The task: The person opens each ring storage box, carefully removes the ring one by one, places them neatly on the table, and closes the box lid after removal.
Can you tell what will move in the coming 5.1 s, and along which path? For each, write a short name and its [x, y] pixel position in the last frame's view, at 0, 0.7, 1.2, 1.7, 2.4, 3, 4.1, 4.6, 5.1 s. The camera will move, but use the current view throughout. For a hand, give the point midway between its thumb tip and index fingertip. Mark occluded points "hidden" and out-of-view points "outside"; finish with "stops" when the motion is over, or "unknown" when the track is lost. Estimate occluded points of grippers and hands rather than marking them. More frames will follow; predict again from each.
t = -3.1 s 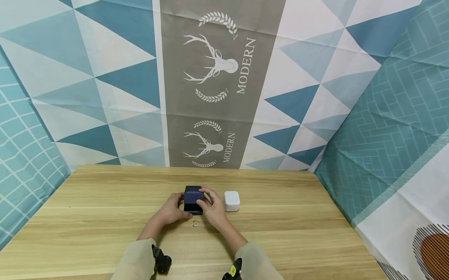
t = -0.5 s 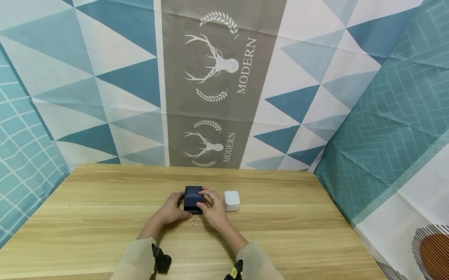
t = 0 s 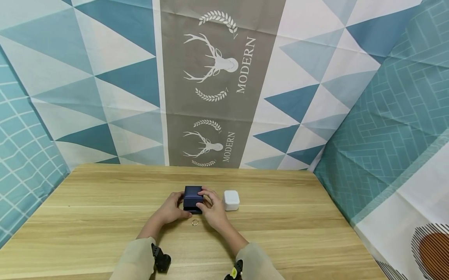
left hand: [183, 206] [183, 206] [183, 206] [183, 206] [184, 206] [183, 206] [183, 204] [179, 202] [181, 194]
right hand: [193, 201] [193, 203] [193, 205] [192, 206] [193, 204] [194, 205] [195, 202] [199, 200] [206, 196]

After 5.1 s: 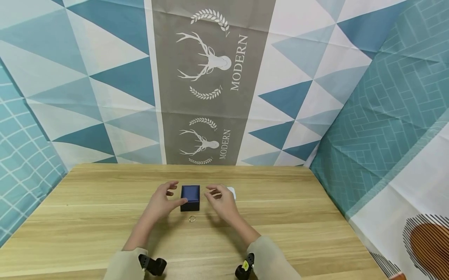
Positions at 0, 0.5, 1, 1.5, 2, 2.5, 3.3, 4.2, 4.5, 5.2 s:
left hand: [177, 191] [192, 189] [207, 192] [220, 195] stops
right hand: [202, 193] [212, 187] [222, 187] [229, 188] [231, 190] [231, 193] [228, 195] stops

